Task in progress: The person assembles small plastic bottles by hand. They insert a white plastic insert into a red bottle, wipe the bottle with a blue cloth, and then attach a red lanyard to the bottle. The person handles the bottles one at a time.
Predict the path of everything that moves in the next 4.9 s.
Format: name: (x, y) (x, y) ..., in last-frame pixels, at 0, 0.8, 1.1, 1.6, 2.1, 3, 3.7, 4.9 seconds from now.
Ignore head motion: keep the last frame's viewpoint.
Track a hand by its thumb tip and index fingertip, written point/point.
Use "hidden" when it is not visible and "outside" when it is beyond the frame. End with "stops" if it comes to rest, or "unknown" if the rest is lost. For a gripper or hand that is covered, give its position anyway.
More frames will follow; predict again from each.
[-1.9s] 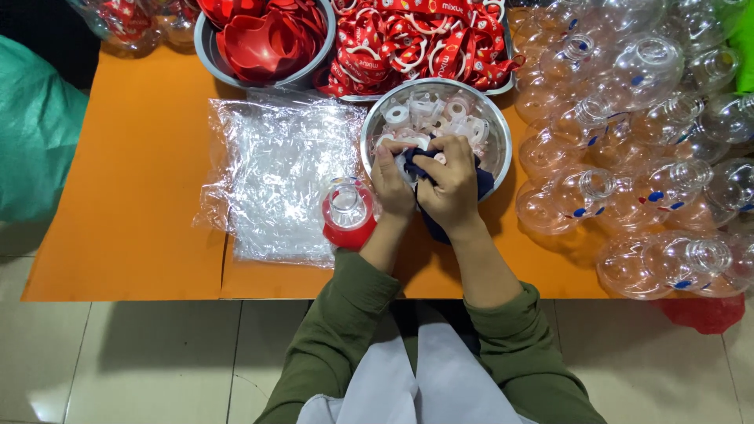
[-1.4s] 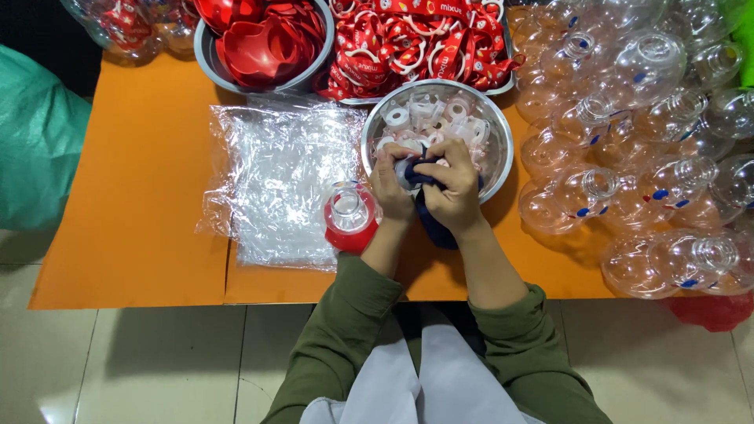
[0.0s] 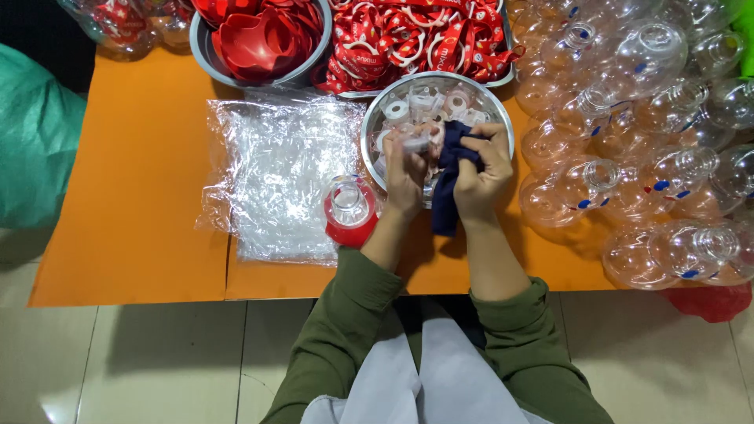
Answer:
dark blue cloth: (449, 177) (430, 190) (434, 192) (449, 222) (412, 267) (414, 251) (422, 244) (422, 244)
small pink plastic plug: hidden hidden hidden hidden (429, 231) hidden (462, 183) (426, 154)
left hand: (399, 137)/(407, 144) (395, 142)/(416, 147) (405, 145)/(429, 147) (381, 146)/(408, 137) (381, 148)/(406, 137) (386, 150)/(409, 146) (394, 140)/(409, 139) (404, 141)/(411, 156)
right hand: (465, 150)/(458, 147) (426, 158)/(419, 157) (430, 160)/(422, 159) (452, 215)/(448, 194) (420, 238)/(413, 221) (423, 245)/(405, 228) (436, 177)/(460, 183) (431, 158)/(424, 160)

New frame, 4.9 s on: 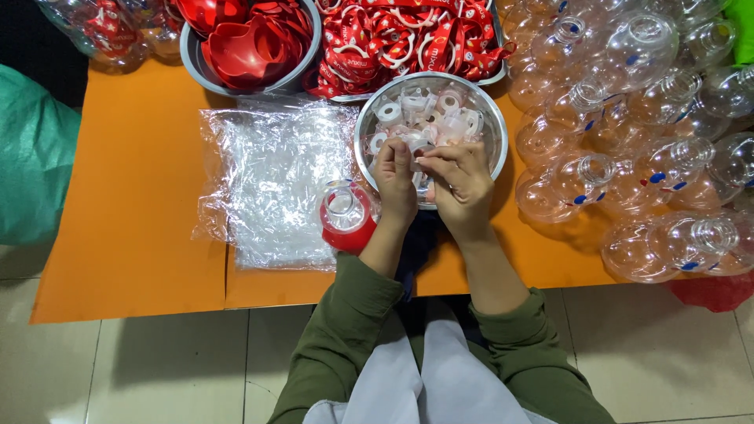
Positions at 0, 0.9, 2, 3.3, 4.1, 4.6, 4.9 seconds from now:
translucent white plastic cap: (415, 147) (423, 147) (429, 147) stops
small pink plastic plug: (419, 154) (428, 148) (428, 150) (436, 148) hidden hidden hidden
left hand: (399, 141)/(406, 157) (422, 153)/(424, 148) (422, 148)/(424, 145) (437, 153)/(430, 138) (422, 149)/(424, 139) stops
right hand: (426, 158)/(418, 161) (441, 151)/(426, 156) (429, 153)/(437, 132) (442, 153)/(453, 135) (437, 149)/(446, 141) stops

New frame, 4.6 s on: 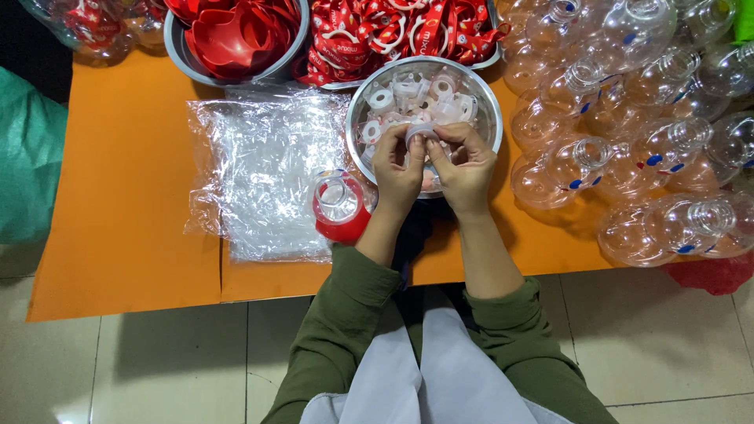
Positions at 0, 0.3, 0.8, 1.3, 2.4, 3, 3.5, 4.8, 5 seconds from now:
translucent white plastic cap: (421, 132) (421, 132) (394, 149) (385, 192) (395, 233) (399, 234) (406, 231) (376, 194) (336, 196)
small pink plastic plug: hidden hidden hidden (386, 191) (394, 232) (399, 234) (405, 231) (376, 194) (337, 196)
left hand: (415, 135)/(415, 126) (417, 137)/(416, 128) (374, 144)/(398, 132) (375, 188)/(406, 184) (394, 234)/(393, 230) (398, 234)/(399, 230) (404, 235)/(406, 228) (347, 218)/(307, 186) (350, 208)/(318, 178)
right hand: (429, 138)/(436, 127) (429, 136)/(437, 127) (413, 178)/(434, 129) (377, 233)/(402, 180) (387, 245)/(396, 216) (396, 244)/(402, 220) (405, 240)/(410, 216) (364, 211)/(382, 167) (331, 211)/(339, 165)

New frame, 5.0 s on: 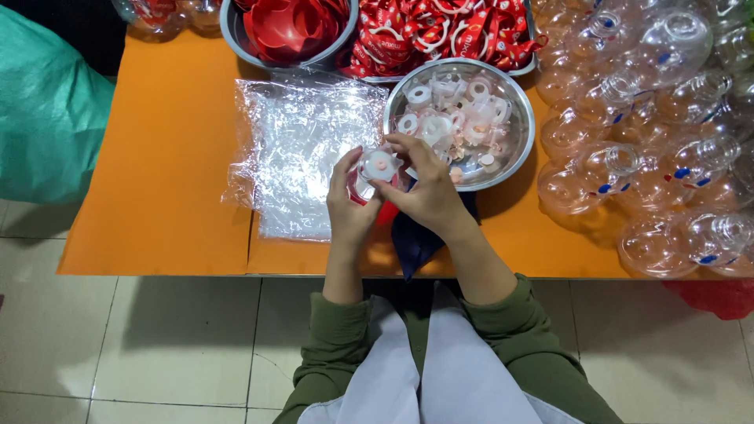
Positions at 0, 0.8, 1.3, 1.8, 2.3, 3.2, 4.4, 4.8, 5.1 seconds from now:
clear bottle with red sleeve: (370, 184) (370, 178) (372, 179) (375, 180) (372, 179) (371, 199) (363, 178) (358, 174) (367, 169)
translucent white plastic cap: (379, 166) (367, 163) (369, 164) (373, 166) (369, 165) (373, 179) (368, 151) (361, 150) (372, 152)
small pink plastic plug: (381, 166) (367, 162) (369, 162) (372, 165) (369, 163) (373, 177) (368, 148) (361, 147) (373, 151)
left hand: (385, 184)/(360, 151) (392, 177)/(363, 154) (395, 177)/(362, 155) (395, 180)/(362, 158) (396, 175)/(359, 157) (373, 195)/(369, 163) (341, 212)/(326, 172) (347, 210)/(323, 170) (360, 217)/(337, 203)
right hand: (372, 180)/(386, 136) (370, 182)/(368, 132) (368, 188)/(384, 122) (362, 188)/(388, 127) (370, 186)/(385, 125) (399, 210)/(382, 152) (357, 193)/(386, 153) (350, 196)/(382, 153) (387, 212)/(409, 149)

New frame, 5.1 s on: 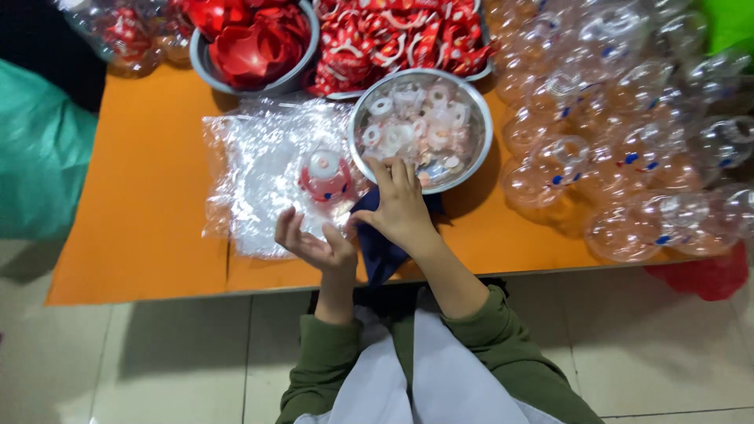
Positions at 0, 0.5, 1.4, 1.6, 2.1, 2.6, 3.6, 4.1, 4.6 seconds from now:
red lanyard with white rings: hidden hidden hidden (398, 47) (400, 17) (429, 105) (411, 202) (410, 243) (403, 234)
left hand: (327, 227)/(300, 216) (409, 110)/(406, 95) (406, 107)/(393, 82) (402, 105)/(390, 79) (408, 81)/(355, 49) (445, 107)/(443, 105) (418, 246)/(379, 171) (408, 213)/(408, 210) (385, 196)/(384, 174)
right hand: (354, 221)/(368, 159) (422, 128)/(427, 112) (398, 83)/(384, 81) (395, 69)/(388, 70) (427, 62)/(415, 57) (456, 134)/(453, 134) (450, 179)/(443, 165) (436, 189)/(430, 174) (417, 198)/(417, 196)

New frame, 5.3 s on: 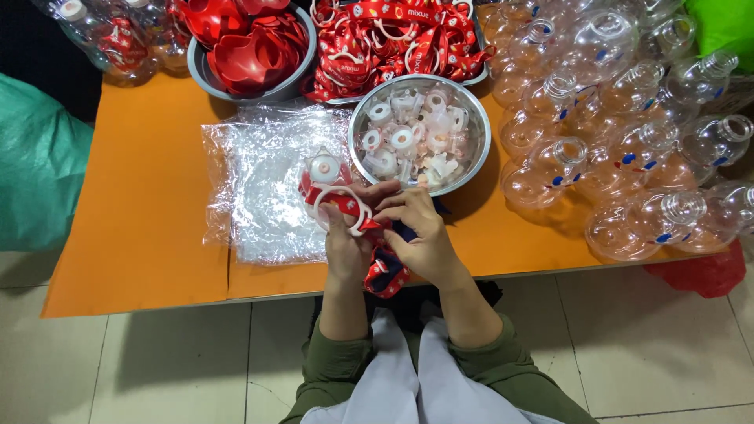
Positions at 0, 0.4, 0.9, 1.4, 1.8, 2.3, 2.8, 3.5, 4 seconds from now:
red lanyard with white rings: (368, 226) (368, 227) (323, 215) (328, 217) (332, 221) (341, 226) (345, 218) (337, 215) (328, 218)
left hand: (320, 204)/(370, 190) (319, 207)/(361, 192) (237, 194)/(280, 166) (211, 202)/(234, 175) (198, 218)/(221, 201) (280, 224)/(257, 206) (236, 221)/(252, 225) (189, 234)/(217, 232) (204, 232)/(207, 222)
right hand: (378, 226)/(372, 218) (398, 219)/(388, 228) (378, 252)/(375, 243) (422, 228)/(424, 197) (433, 217)/(429, 193) (432, 205)/(428, 186) (447, 192)/(471, 172) (452, 204)/(462, 187) (451, 205)/(463, 186)

